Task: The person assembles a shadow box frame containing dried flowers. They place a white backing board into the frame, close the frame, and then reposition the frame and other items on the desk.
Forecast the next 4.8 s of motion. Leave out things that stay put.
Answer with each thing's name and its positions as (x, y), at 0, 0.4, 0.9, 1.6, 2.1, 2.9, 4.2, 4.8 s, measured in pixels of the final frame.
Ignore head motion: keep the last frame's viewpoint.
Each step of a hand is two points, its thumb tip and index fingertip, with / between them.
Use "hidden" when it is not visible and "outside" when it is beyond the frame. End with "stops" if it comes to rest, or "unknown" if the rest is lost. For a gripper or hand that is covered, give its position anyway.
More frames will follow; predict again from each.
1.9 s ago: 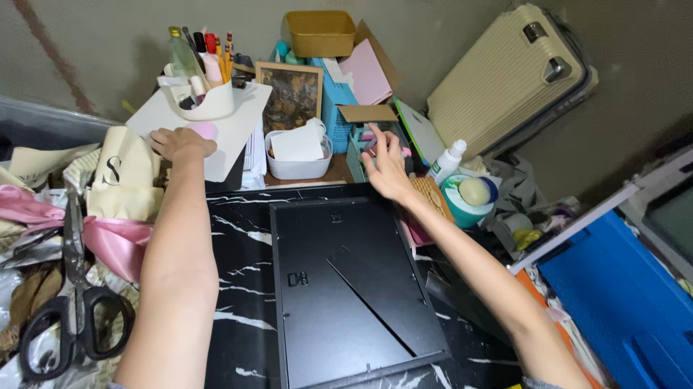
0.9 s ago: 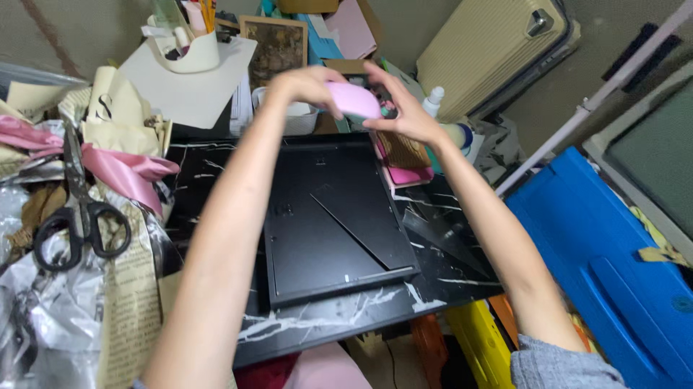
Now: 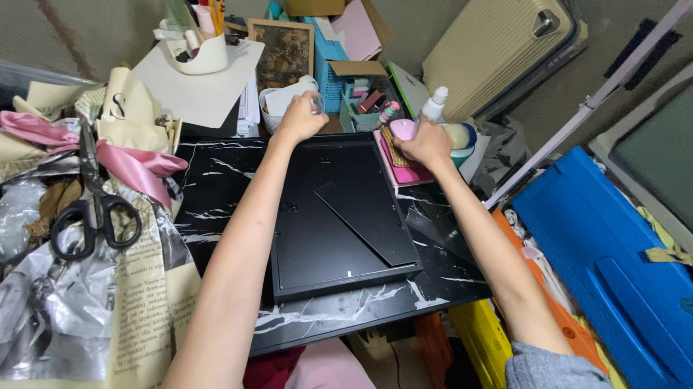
pink computer mouse: (404, 130) (406, 134) (412, 144) stops
black shadow box frame with dried flowers: (340, 214) (340, 214) (340, 214) (340, 214) (340, 214) (340, 214) (333, 214) (342, 177)
left hand: (325, 119)/(316, 95) (300, 135)/(296, 117) (305, 139)/(299, 137) (308, 144)/(301, 149) (308, 143)/(301, 149) (315, 101)/(319, 97) (249, 138)/(255, 142) (278, 139)/(302, 148)
right hand: (395, 141)/(421, 122) (395, 147)/(425, 125) (361, 143)/(376, 112) (328, 218)/(322, 188) (328, 217)/(323, 188) (333, 151)/(329, 114) (327, 217)/(342, 191) (353, 199)/(366, 168)

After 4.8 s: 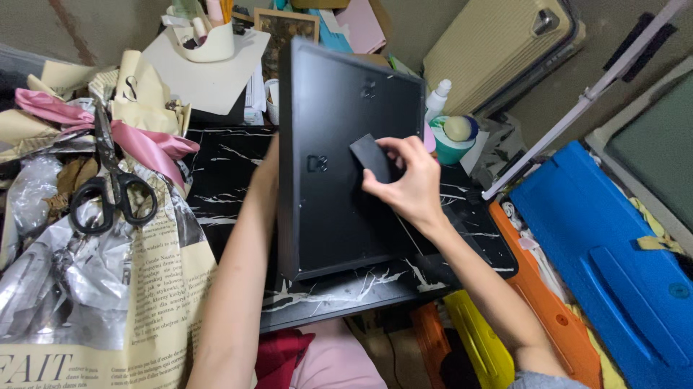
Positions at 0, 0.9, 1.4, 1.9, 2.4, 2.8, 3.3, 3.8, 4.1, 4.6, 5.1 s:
black shadow box frame with dried flowers: (352, 160) (365, 75) (313, 22) (315, 19) (317, 23) (320, 24) (317, 42) (327, 20) (324, 29) (333, 75) (335, 85)
left hand: (291, 122)/(313, 132) (274, 58)/(306, 60) (240, 10)/(252, 29) (254, 15)/(256, 30) (262, 14)/(266, 30) (266, 17)/(266, 25) (261, 30)/(264, 41) (259, 20)/(264, 24) (244, 19)/(264, 24) (256, 59)/(271, 68) (268, 64)/(274, 72)
right hand: (367, 173)/(380, 144) (400, 92)/(378, 84) (398, 20)/(379, 29) outside/(364, 14) outside/(374, 13) outside (372, 5)/(378, 17) outside outside (401, 31)/(400, 40) (405, 41)/(404, 46)

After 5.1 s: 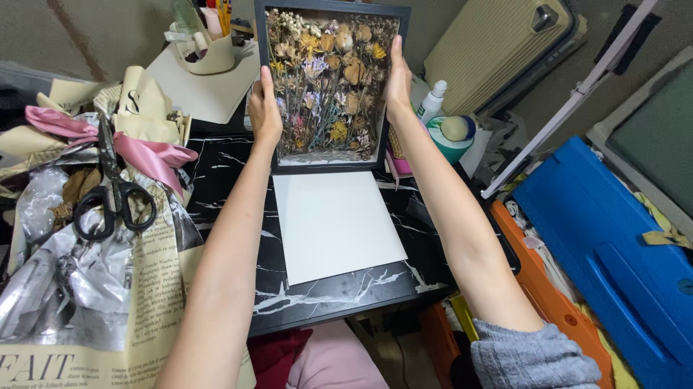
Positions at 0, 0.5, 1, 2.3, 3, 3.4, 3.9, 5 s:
black shadow box frame with dried flowers: (329, 86) (330, 84) (330, 88) (331, 86) (335, 93) (334, 92) (335, 94) (340, 96)
white backing board: (337, 224) (337, 224) (337, 224) (337, 224) (340, 232) (339, 233) (340, 237) (343, 238)
left hand: (262, 69)/(269, 77) (250, 69)/(267, 88) (249, 32)/(283, 51) (256, 114)/(263, 116) (273, 133)/(278, 139) (273, 134)/(279, 139) (273, 133)/(278, 139) (273, 135)/(280, 145)
right hand: (398, 40)/(398, 45) (399, 50)/(398, 53) (401, 54)/(394, 56) (416, 82)/(405, 77) (317, 237)/(312, 205) (314, 243)/(311, 208) (314, 247)/(313, 212) (392, 123)/(407, 108)

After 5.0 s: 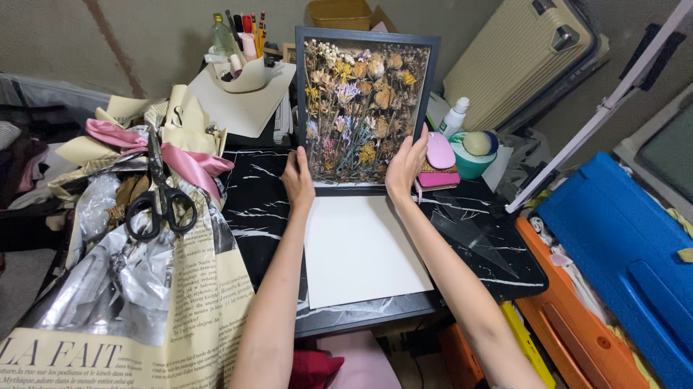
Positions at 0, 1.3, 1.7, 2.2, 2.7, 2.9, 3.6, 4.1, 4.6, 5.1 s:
black scissors: (159, 189) (159, 189) (159, 189) (159, 189) (159, 189) (159, 189) (159, 189) (159, 189) (159, 189) (160, 205)
left hand: (300, 149)/(305, 158) (306, 147)/(304, 157) (305, 150)/(304, 159) (305, 150)/(305, 155) (304, 150)/(304, 153) (305, 151)/(305, 154) (290, 154)/(299, 159) (287, 155)/(293, 155) (301, 72)/(284, 57) (116, 132)/(89, 124)
right hand: (411, 139)/(426, 124) (320, 235)/(312, 210) (321, 242)/(313, 211) (411, 143)/(438, 127) (414, 139)/(424, 128) (423, 138)/(430, 125) (488, 133)/(501, 125) (441, 232)/(469, 197) (363, 195)/(375, 157) (130, 198)/(157, 159)

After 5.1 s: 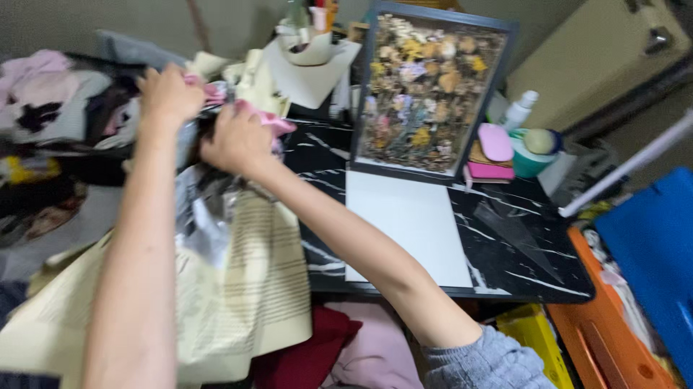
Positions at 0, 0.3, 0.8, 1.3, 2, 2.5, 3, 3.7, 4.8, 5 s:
black shadow box frame with dried flowers: (427, 95) (427, 95) (427, 95) (427, 95) (427, 95) (427, 95) (426, 93) (448, 71) (408, 206) (407, 209)
black scissors: (229, 150) (227, 158) (307, 126) (548, 233) (526, 209) hidden hidden hidden (541, 231) (541, 231)
left hand: (202, 79)/(182, 70) (201, 110)/(199, 104) (205, 110)/(206, 108) (191, 109)/(189, 107) (197, 112)/(195, 110) (191, 108)/(183, 104) outside/(326, 12) (364, 18)/(386, 43) (352, 156)/(355, 171) (354, 166)/(347, 186)
right hand: (208, 138)/(234, 107) (205, 121)/(233, 112) (287, 106)/(274, 114) (535, 200)/(543, 201) (517, 223)/(542, 203) (511, 140)/(529, 124) (498, 81)/(497, 77) (565, 46)/(532, 47) (472, 168)/(468, 176) (466, 173)/(466, 176)

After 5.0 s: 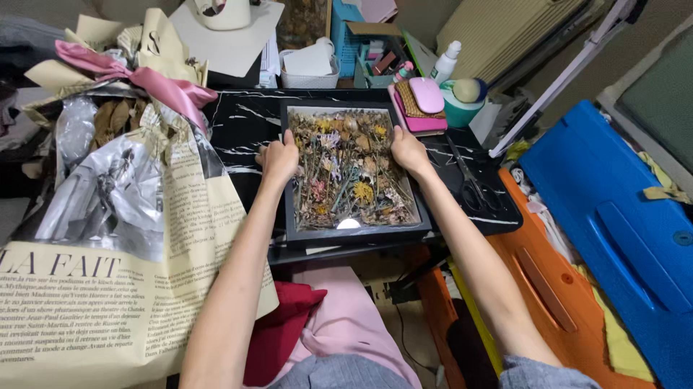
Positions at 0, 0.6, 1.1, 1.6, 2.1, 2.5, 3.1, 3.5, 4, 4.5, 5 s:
white desk organizer with pens and bottles: (222, 13) (222, 13) (222, 13) (222, 13) (227, 7) (233, 13) (308, 63) (321, 77) (336, 79) (343, 84) (355, 83)
left hand: (290, 132)/(288, 155) (292, 101)/(265, 104) (244, 41)/(234, 52) (225, 38)/(220, 51) (233, 39)/(215, 42) (214, 13)/(208, 40) (254, 27)/(273, 47) (268, 45)/(285, 59) (284, 46)/(295, 67) (300, 44)/(304, 72) (308, 52)/(312, 69)
right hand: (398, 126)/(399, 129) (378, 99)/(393, 100) (268, 13)/(274, 26) (227, 0)/(248, 6) (229, 3)/(257, 2) (249, 16)/(260, 12) (338, 60)/(335, 44) (356, 77)/(349, 60) (365, 74)/(359, 58) (376, 86)/(379, 79) (388, 83)/(390, 76)

